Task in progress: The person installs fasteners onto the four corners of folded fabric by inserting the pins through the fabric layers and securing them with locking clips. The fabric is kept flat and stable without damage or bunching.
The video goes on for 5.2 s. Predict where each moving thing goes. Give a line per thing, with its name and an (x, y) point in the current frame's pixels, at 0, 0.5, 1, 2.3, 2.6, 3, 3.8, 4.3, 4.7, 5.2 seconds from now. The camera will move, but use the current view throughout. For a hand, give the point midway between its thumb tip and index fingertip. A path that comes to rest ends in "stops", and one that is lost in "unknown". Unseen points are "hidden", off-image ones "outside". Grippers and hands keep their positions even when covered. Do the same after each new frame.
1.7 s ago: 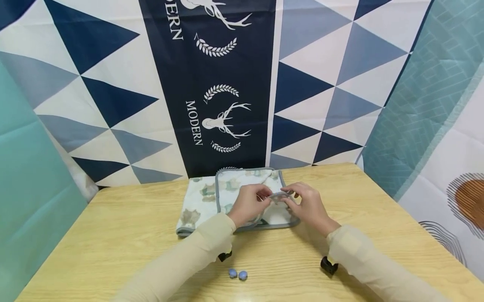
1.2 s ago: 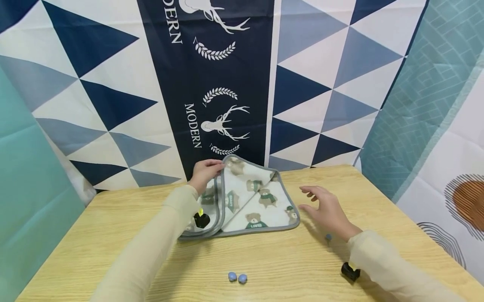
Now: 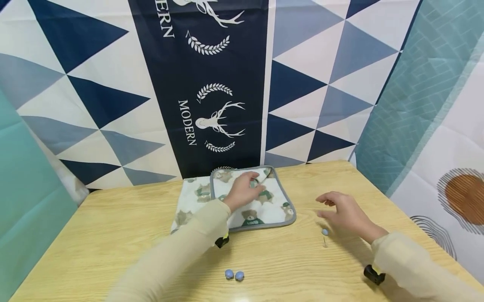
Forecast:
fastener pin with round head: (324, 232) (322, 231) (322, 231) (277, 202) (276, 201) (275, 200) hidden hidden hidden hidden
left hand: (270, 181) (288, 225) (288, 221) (279, 192) (278, 192) (279, 195) (281, 199) (262, 218) (252, 271) (253, 272)
right hand: (326, 208) (330, 231) (329, 231) (287, 203) (285, 202) (285, 202) (284, 198) (287, 204) stops

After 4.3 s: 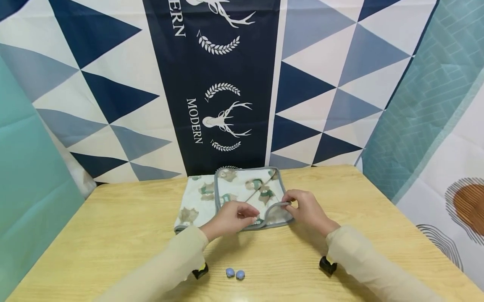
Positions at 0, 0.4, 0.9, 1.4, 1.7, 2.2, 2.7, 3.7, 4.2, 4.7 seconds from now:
blue round locking clip: (240, 274) (242, 271) (244, 267) (253, 222) (258, 201) (270, 194) stops
left hand: (266, 219) (253, 270) (255, 272) (261, 223) (265, 202) (278, 194) stops

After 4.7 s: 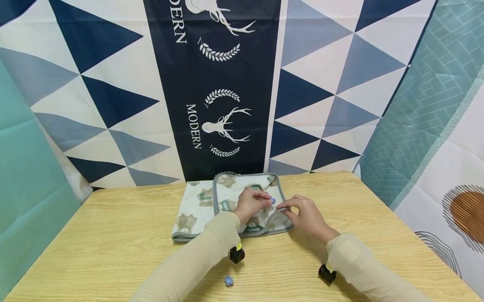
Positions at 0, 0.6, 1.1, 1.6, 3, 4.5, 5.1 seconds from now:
left hand: (280, 201) (280, 200) (280, 201) (280, 202) (284, 202) (288, 216) (254, 181)
right hand: (288, 210) (287, 210) (287, 211) (287, 211) (290, 206) (303, 203) (315, 206)

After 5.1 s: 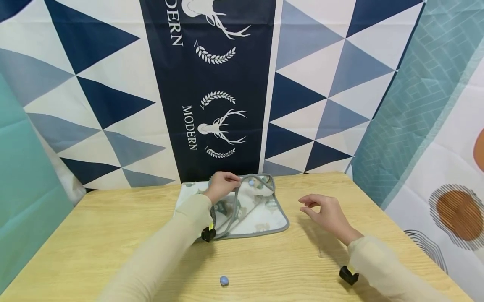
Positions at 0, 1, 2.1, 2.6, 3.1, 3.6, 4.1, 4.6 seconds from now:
folded bear-print fabric: (234, 208) (227, 206) (226, 208) (226, 205) (224, 205) stops
thin metal fastener pin: (320, 253) (317, 259) (291, 232) (292, 228) (289, 221) (275, 210) (271, 206) hidden
left hand: (249, 182) (263, 204) (285, 225) (283, 223) (270, 207) (268, 198) (270, 201) (272, 203)
right hand: (309, 206) (324, 261) (301, 231) (303, 228) (299, 222) (283, 210) (279, 207) (279, 206)

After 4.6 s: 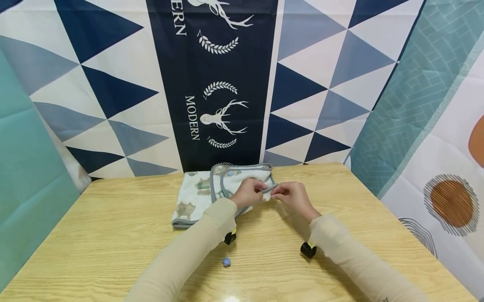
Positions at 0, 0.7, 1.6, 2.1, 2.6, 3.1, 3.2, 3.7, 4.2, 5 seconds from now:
blue round locking clip: (226, 262) (226, 262) (234, 245) (253, 188) (265, 184) (265, 185) (265, 185) (266, 185) (268, 190) (276, 205)
left hand: (272, 192) (272, 196) (244, 247) (264, 189) (274, 182) (273, 183) (273, 183) (274, 184) (276, 190) (192, 222)
right hand: (279, 196) (284, 194) (284, 192) (280, 193) (280, 193) (280, 193) (280, 193) (280, 194) (279, 195) (291, 212)

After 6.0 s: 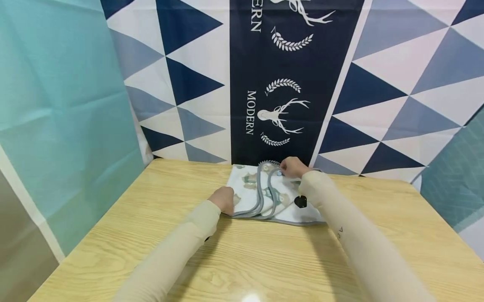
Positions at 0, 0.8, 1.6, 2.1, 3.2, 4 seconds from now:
left hand: (236, 206) (241, 210) (241, 211) (241, 210) (239, 209) (246, 209)
right hand: (288, 171) (348, 198) (276, 165) (309, 178) (278, 166) (356, 203)

